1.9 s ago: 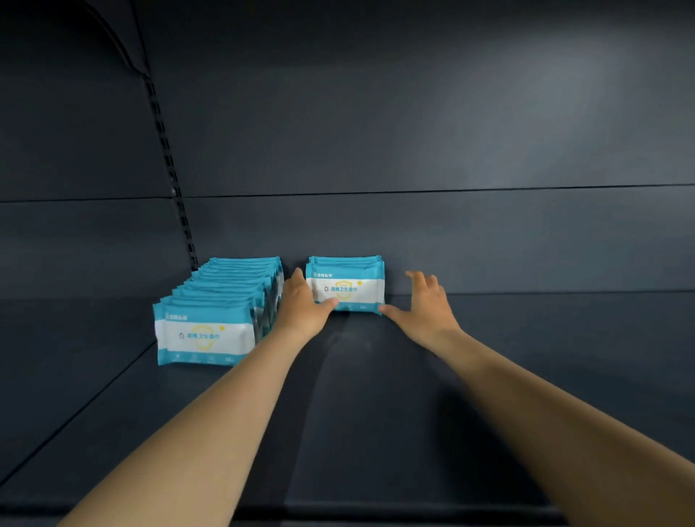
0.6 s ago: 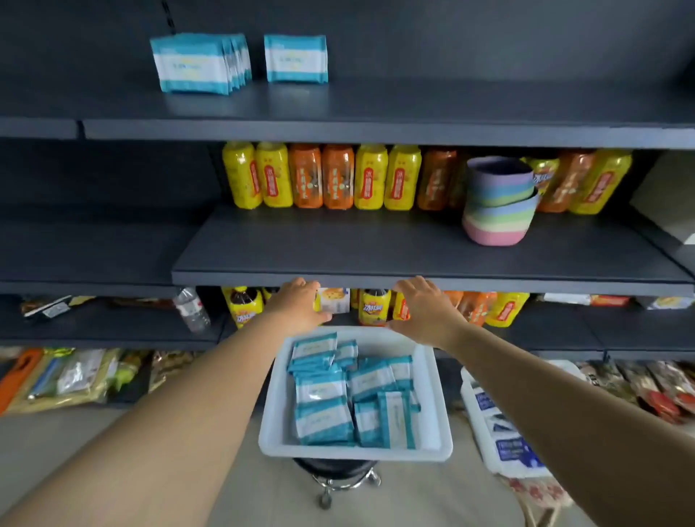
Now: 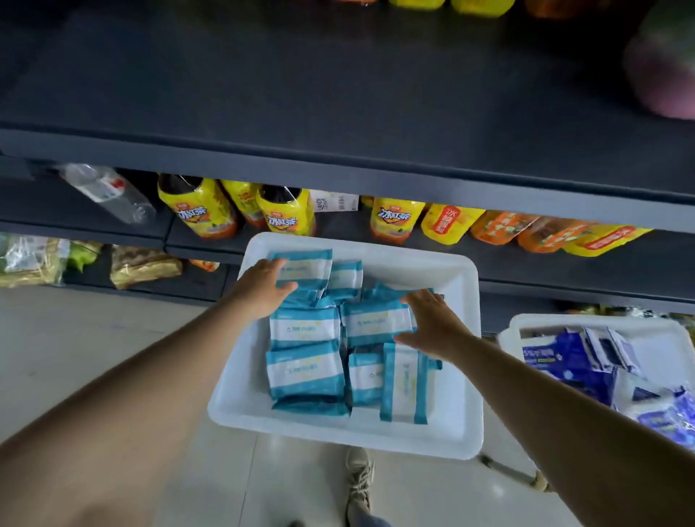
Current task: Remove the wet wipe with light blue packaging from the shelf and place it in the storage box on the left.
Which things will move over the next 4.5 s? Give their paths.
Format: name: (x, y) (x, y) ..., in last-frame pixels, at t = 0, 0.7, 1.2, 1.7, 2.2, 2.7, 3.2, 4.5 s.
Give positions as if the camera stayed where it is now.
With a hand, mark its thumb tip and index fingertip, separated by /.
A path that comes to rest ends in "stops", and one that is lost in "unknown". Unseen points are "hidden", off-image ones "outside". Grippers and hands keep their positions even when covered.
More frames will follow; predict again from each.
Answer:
light blue wet wipe pack: (303, 268) (312, 275) (301, 282) (267, 273) hidden hidden hidden hidden
light blue wet wipe pack: (378, 322) (368, 326) (364, 323) (376, 302) hidden hidden hidden hidden
left hand: (295, 281)/(283, 256) (304, 280)/(290, 260) (296, 290)/(288, 280) (254, 279)/(251, 268) unknown
right hand: (393, 335)/(401, 296) (377, 323)/(386, 297) (382, 318)/(377, 310) (389, 299)/(396, 287) unknown

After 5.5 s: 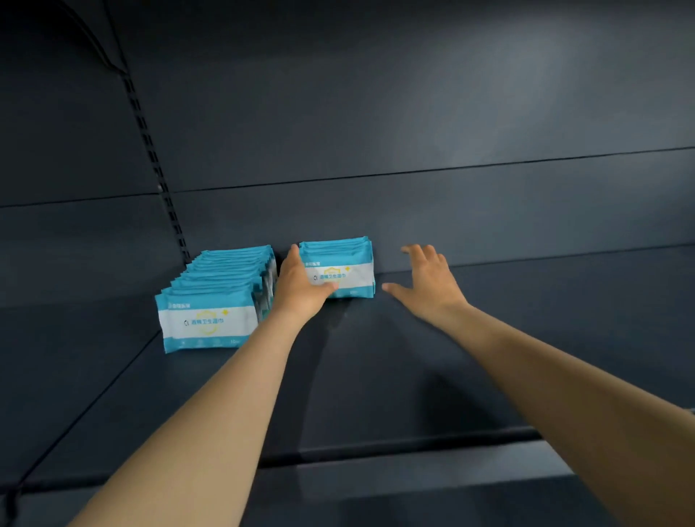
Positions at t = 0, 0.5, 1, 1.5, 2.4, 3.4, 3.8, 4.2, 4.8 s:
light blue wet wipe pack: outside outside outside outside outside outside outside (358, 418) (338, 285)
light blue wet wipe pack: outside outside outside outside outside outside outside (638, 424) (445, 265)
left hand: (336, 282)/(293, 243) (462, 474)/(411, 363) outside outside outside outside outside (327, 419)/(297, 376) (321, 282)/(318, 274)
right hand: (381, 282)/(401, 244) (532, 463)/(522, 335) outside outside outside outside outside (606, 415)/(630, 381) (447, 274)/(448, 260)

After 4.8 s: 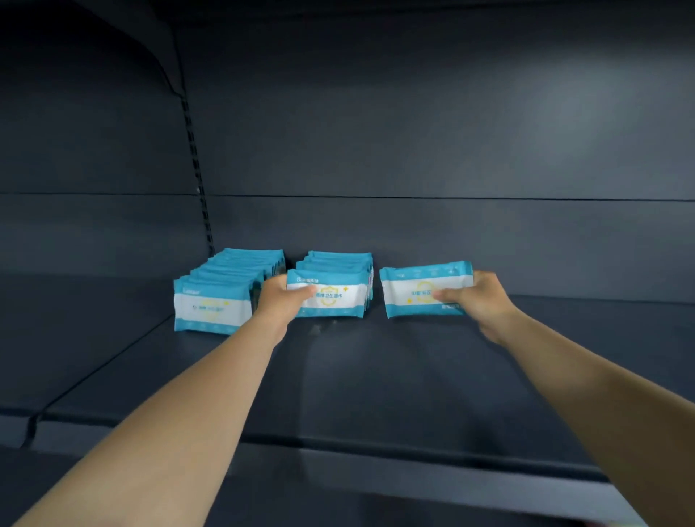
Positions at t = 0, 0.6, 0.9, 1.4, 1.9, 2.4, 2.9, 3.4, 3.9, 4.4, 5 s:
light blue wet wipe pack: (328, 293) (333, 288) (333, 290) (333, 288) (335, 290) (306, 284) hidden hidden hidden hidden hidden
light blue wet wipe pack: (427, 289) (424, 299) (418, 298) (413, 272) (412, 288) (355, 289) (335, 293) stops
left hand: (314, 288)/(312, 281) (317, 283)/(313, 275) (320, 281)/(302, 263) (326, 290)/(305, 264) (325, 294)/(298, 262) (322, 289)/(298, 256) (325, 300)/(287, 263) (330, 302)/(311, 267) (332, 306)/(308, 266) (344, 469)/(321, 364) outside
right hand: (430, 297)/(434, 285) (436, 306)/(433, 291) (412, 300)/(419, 294) (416, 276)/(415, 261) (424, 277)/(423, 272) (370, 298)/(375, 288) (346, 309)/(373, 278) (344, 306)/(368, 260) (372, 316)/(397, 276) (427, 501)/(451, 391) outside

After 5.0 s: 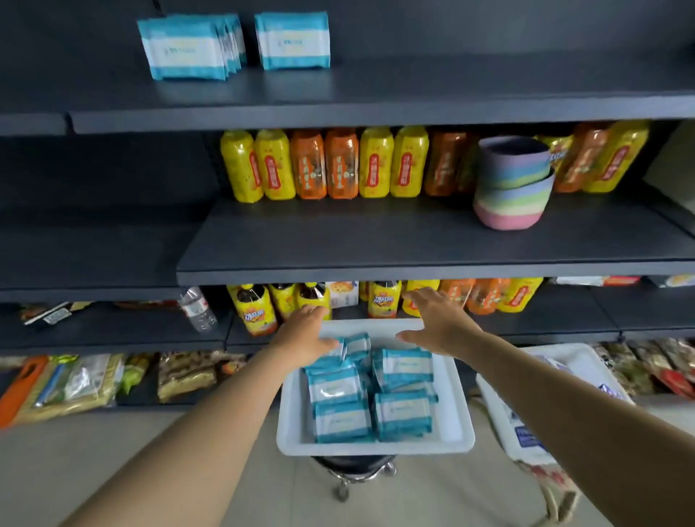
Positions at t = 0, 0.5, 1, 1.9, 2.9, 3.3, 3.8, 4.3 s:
light blue wet wipe pack: (342, 422) (342, 422) (350, 421) (349, 408) (262, 135) outside (273, 21) (284, 27)
light blue wet wipe pack: (404, 412) (404, 412) (400, 413) (400, 396) (381, 118) outside (347, 25) (356, 46)
left hand: (339, 338)/(327, 309) (349, 391)/(338, 374) (347, 419)/(335, 404) (347, 407)/(341, 401) (270, 141)/(265, 130) outside (274, 31)/(270, 25) (280, 41)/(277, 27)
right hand: (395, 332)/(402, 289) (404, 388)/(409, 363) (404, 412)/(405, 393) (411, 402)/(410, 392) (407, 113)/(407, 99) outside (368, 23)/(364, 16) (374, 44)/(370, 37)

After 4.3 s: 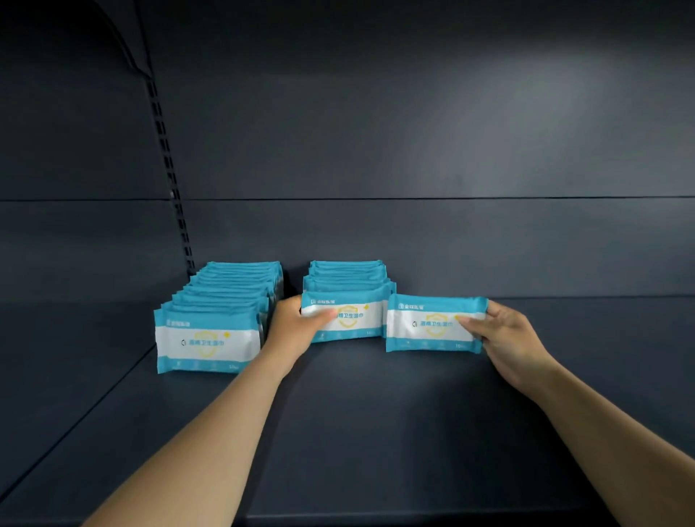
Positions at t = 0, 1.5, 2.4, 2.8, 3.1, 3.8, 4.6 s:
light blue wet wipe pack: (435, 324) (349, 317) (344, 302) stops
left hand: (336, 311)/(334, 299) (344, 337)/(306, 285) (352, 341)/(322, 296) (446, 520)/(410, 415) outside outside outside
right hand: (458, 320)/(449, 308) (356, 337)/(381, 293) (427, 351)/(446, 293) outside/(571, 411) outside outside outside

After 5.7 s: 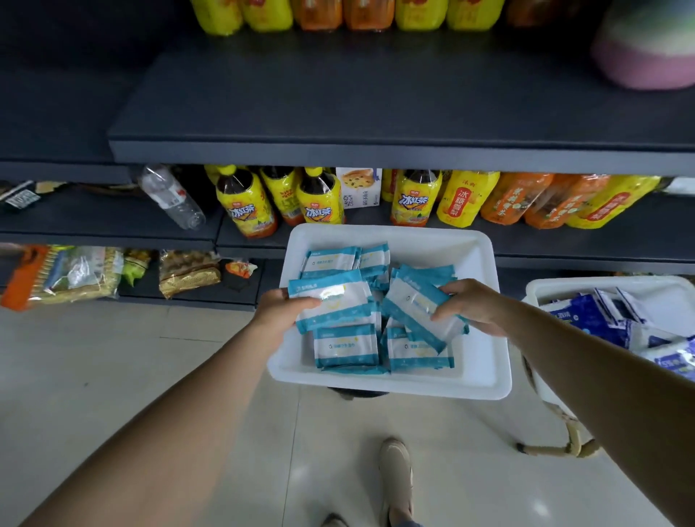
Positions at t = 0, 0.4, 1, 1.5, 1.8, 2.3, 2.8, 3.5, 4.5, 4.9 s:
light blue wet wipe pack: (331, 299) (278, 259) hidden outside outside outside outside hidden hidden hidden
light blue wet wipe pack: (424, 308) (419, 239) hidden outside outside outside outside outside outside outside
left hand: (319, 304)/(315, 294) (261, 270)/(253, 254) unknown
right hand: (431, 323)/(426, 307) (434, 246)/(442, 212) unknown

